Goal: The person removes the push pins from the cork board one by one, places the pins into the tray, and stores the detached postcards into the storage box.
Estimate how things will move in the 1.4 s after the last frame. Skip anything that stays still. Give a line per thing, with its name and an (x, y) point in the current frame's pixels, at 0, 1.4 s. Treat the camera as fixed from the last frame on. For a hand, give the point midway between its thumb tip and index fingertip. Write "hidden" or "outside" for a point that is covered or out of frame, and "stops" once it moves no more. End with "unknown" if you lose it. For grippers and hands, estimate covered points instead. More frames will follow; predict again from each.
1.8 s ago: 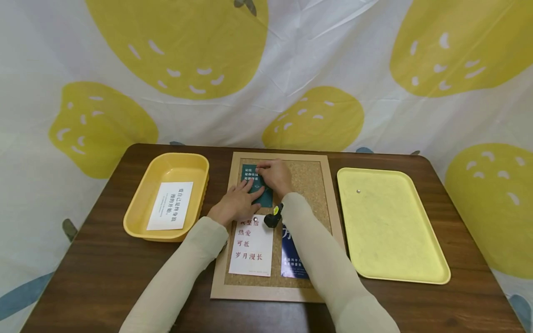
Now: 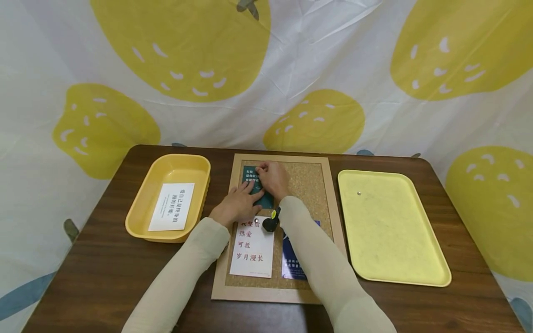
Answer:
silver push pin: (257, 170) (278, 157)
right hand: (261, 169) (281, 158)

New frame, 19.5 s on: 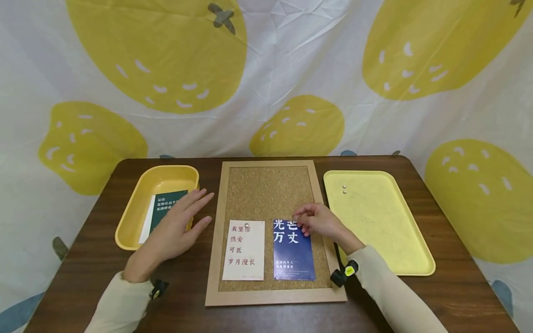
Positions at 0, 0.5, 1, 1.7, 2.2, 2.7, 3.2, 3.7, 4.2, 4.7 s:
silver push pin: (290, 222) (290, 222) (290, 222) (290, 223) (290, 223) (290, 223) (290, 222) (290, 219) (299, 212) (327, 203)
left hand: (218, 205) (271, 238) (288, 251) (291, 255) unknown
right hand: (297, 216) (296, 218) (294, 220) (293, 221) (292, 220) (293, 220) (292, 219) (293, 217) (301, 210) (328, 201)

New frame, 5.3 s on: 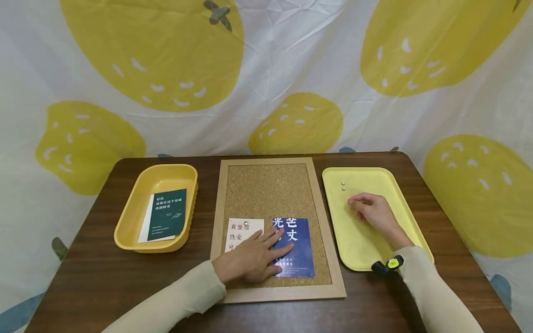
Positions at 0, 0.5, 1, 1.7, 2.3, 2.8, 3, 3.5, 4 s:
right hand: (348, 199) (349, 201) (349, 201) (348, 200) (331, 204) (309, 215) (305, 218) stops

